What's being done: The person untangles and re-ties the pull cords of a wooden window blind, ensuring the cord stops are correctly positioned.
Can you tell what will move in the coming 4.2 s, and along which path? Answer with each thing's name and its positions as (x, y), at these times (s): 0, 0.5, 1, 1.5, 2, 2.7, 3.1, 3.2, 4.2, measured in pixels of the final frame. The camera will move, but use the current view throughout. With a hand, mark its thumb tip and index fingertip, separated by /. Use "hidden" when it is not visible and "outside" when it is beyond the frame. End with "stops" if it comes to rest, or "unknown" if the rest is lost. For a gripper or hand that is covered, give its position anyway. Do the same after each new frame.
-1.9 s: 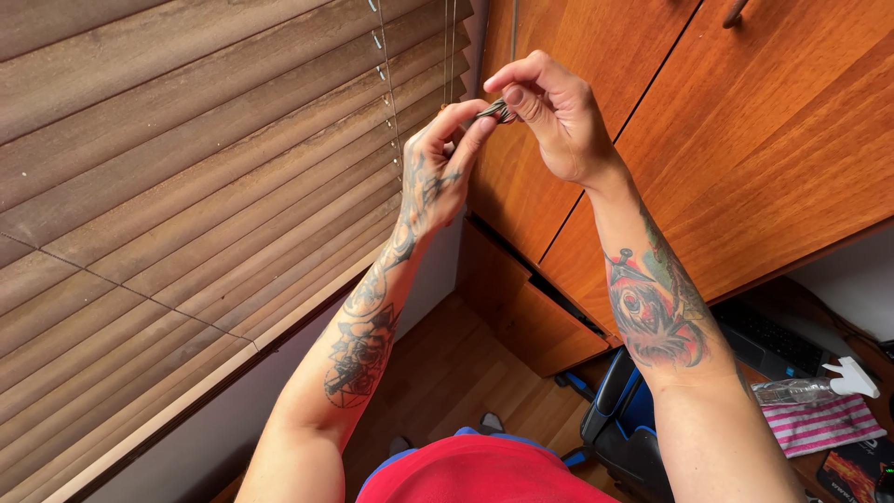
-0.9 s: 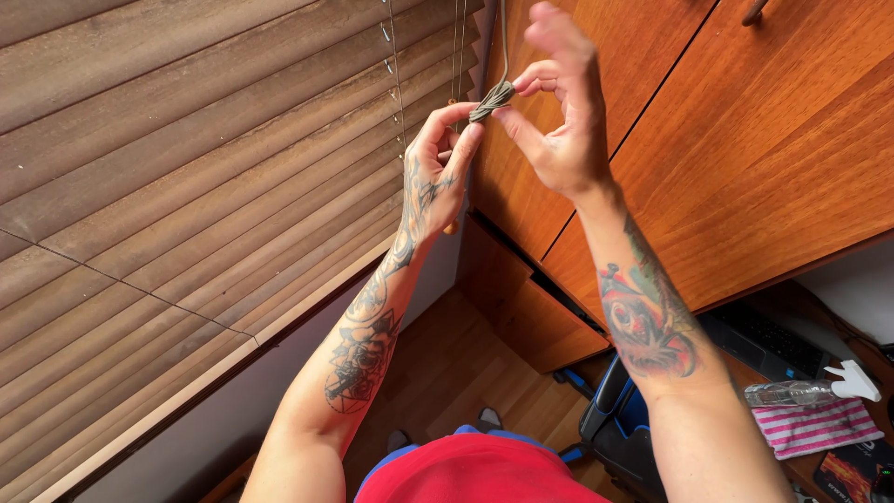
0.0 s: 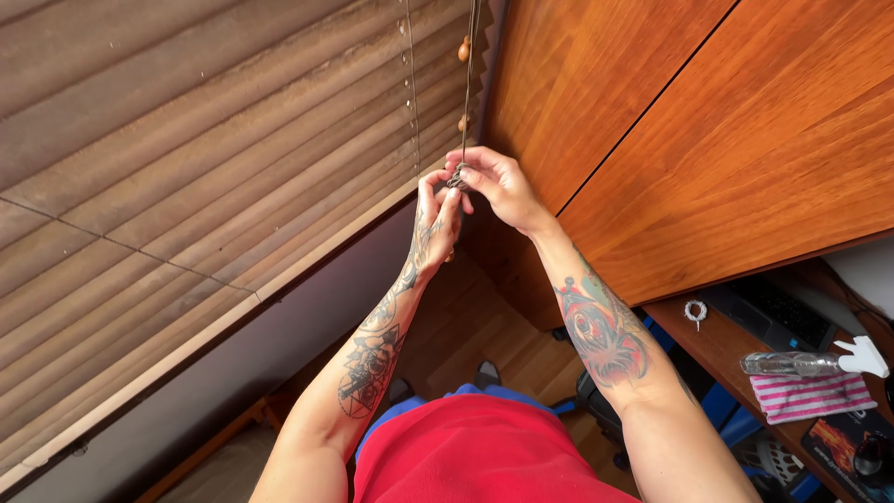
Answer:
knotted blind pull cord with wooden tassel: (458, 176) (437, 224) (422, 246) (421, 249) (430, 263) (449, 269) (446, 266) (444, 264) (433, 253)
left hand: (453, 189)/(451, 174) (431, 241)/(434, 241) (415, 271)/(420, 273) (403, 285)/(410, 289) (433, 286)/(435, 280) (445, 268)/(451, 270) (444, 267)/(445, 263) (443, 267)/(445, 267) (423, 271)/(420, 255)
right hand: (463, 173)/(449, 159) (440, 237)/(431, 215) (411, 265)/(407, 247) (404, 259)/(404, 266) (422, 273)/(421, 237) (458, 244)/(448, 246) (462, 238)/(452, 239) (463, 234)/(453, 235) (435, 257)/(431, 252)

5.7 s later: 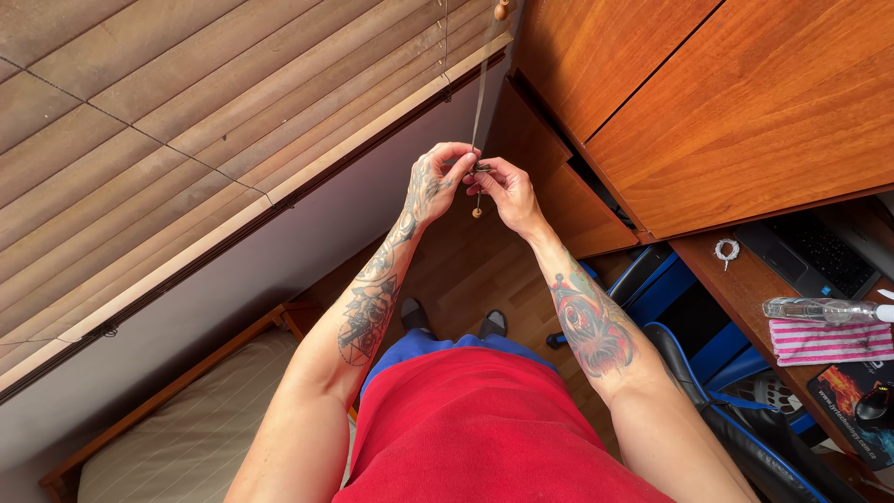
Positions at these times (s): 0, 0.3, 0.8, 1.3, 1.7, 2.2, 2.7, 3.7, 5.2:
knotted blind pull cord with wooden tassel: (476, 168) (475, 167) (480, 168) (485, 167) (485, 162) (470, 162) (476, 161) (482, 152) (481, 149)
right hand: (479, 175)/(472, 165) (478, 178)/(472, 166) (483, 176)/(476, 164) (495, 164)/(486, 167) (493, 168)/(490, 165) (497, 162)/(485, 155) (485, 165)/(483, 148) (494, 156)/(491, 153) (488, 159)/(492, 153)

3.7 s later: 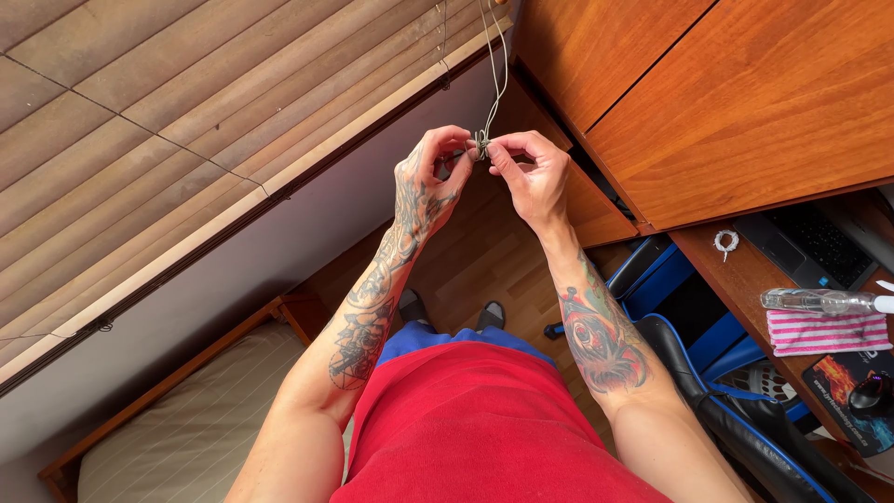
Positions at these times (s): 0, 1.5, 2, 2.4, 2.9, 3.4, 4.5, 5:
left hand: (471, 150)/(463, 134) (476, 148)/(465, 131) (472, 150)/(466, 142) (476, 154)/(472, 151) (474, 151)/(469, 154) (463, 146)/(459, 150) (475, 162)/(467, 160) (477, 159)/(469, 158)
right hand: (493, 147)/(490, 144) (487, 151)/(491, 145) (486, 153)/(494, 146) (487, 159)/(495, 150) (484, 162)/(489, 141) (502, 155)/(496, 161) (477, 169)/(481, 188) (493, 176)/(494, 169)

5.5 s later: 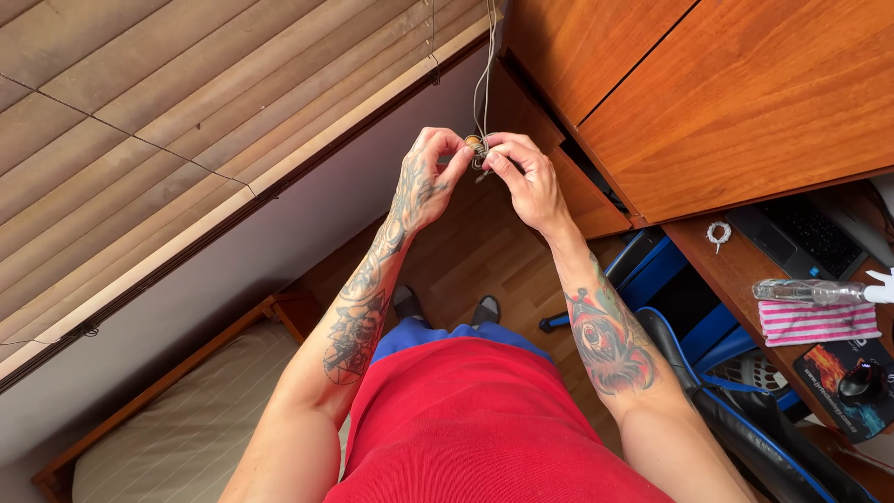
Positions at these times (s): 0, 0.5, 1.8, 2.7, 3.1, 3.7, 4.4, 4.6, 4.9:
knotted blind pull cord with wooden tassel: (479, 151) (477, 155) (443, 167) (495, 146) (468, 168) (483, 161) (469, 167) (468, 163) (476, 152)
left hand: (467, 149)/(462, 148) (465, 153)/(467, 145) (424, 188)/(426, 160) (339, 227)/(344, 214) (474, 194)/(469, 163) (474, 171)/(471, 174) (462, 175)/(464, 170) (461, 169)/(465, 166) (466, 163)/(473, 169)
right hand: (492, 153)/(483, 155) (495, 160)/(481, 162) (455, 170)/(456, 161) (509, 142)/(506, 137) (478, 167)/(477, 159) (492, 161)/(488, 155) (494, 137)/(473, 152) (502, 131)/(479, 145) (513, 118)/(490, 130)

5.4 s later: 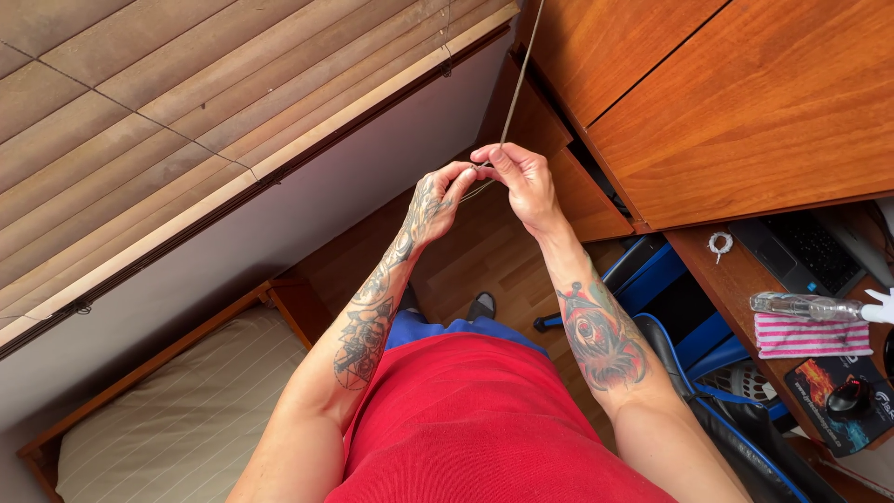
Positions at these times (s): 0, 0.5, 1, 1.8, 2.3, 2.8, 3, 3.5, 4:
knotted blind pull cord with wooden tassel: (482, 166) (470, 168) (464, 188) (492, 185) (545, 198) (539, 237) (542, 227) (540, 244) (537, 224)
left hand: (475, 171)/(482, 170) (468, 179)/(475, 186) (458, 185)/(468, 200) (475, 198)/(472, 196) (484, 202)/(479, 190) (610, 170)/(595, 166) (542, 247)/(559, 235) (533, 255)/(547, 234) (549, 195)/(545, 192)
right hand: (500, 150)/(479, 157) (473, 171)/(462, 160) (463, 193)/(449, 180) (495, 176)/(498, 171) (538, 188)/(540, 183) (542, 237)/(541, 229) (548, 247)/(544, 239) (547, 244)/(542, 241) (547, 225)/(535, 220)

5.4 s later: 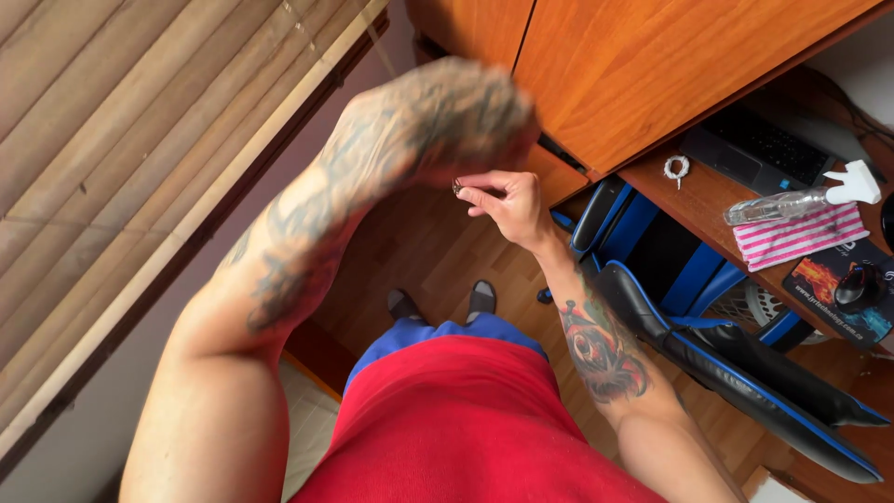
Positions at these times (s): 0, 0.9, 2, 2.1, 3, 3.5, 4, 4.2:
knotted blind pull cord with wooden tassel: (457, 187) (455, 167) (463, 177) (462, 174) (446, 215) (456, 215) (453, 208) (455, 197)
left hand: (532, 169)/(536, 129) (437, 164)/(446, 163) (445, 213)/(450, 198) (448, 218)/(450, 205) (458, 73)/(449, 66) (366, 217)/(379, 210) (434, 200)/(462, 194) (439, 190)/(447, 193)
right hand: (468, 191)/(465, 176) (473, 168)/(462, 167) (468, 181)/(467, 166) (467, 180)/(467, 167) (458, 219)/(454, 209) (469, 223)/(461, 212) (462, 216)/(453, 208) (467, 202)/(459, 196)

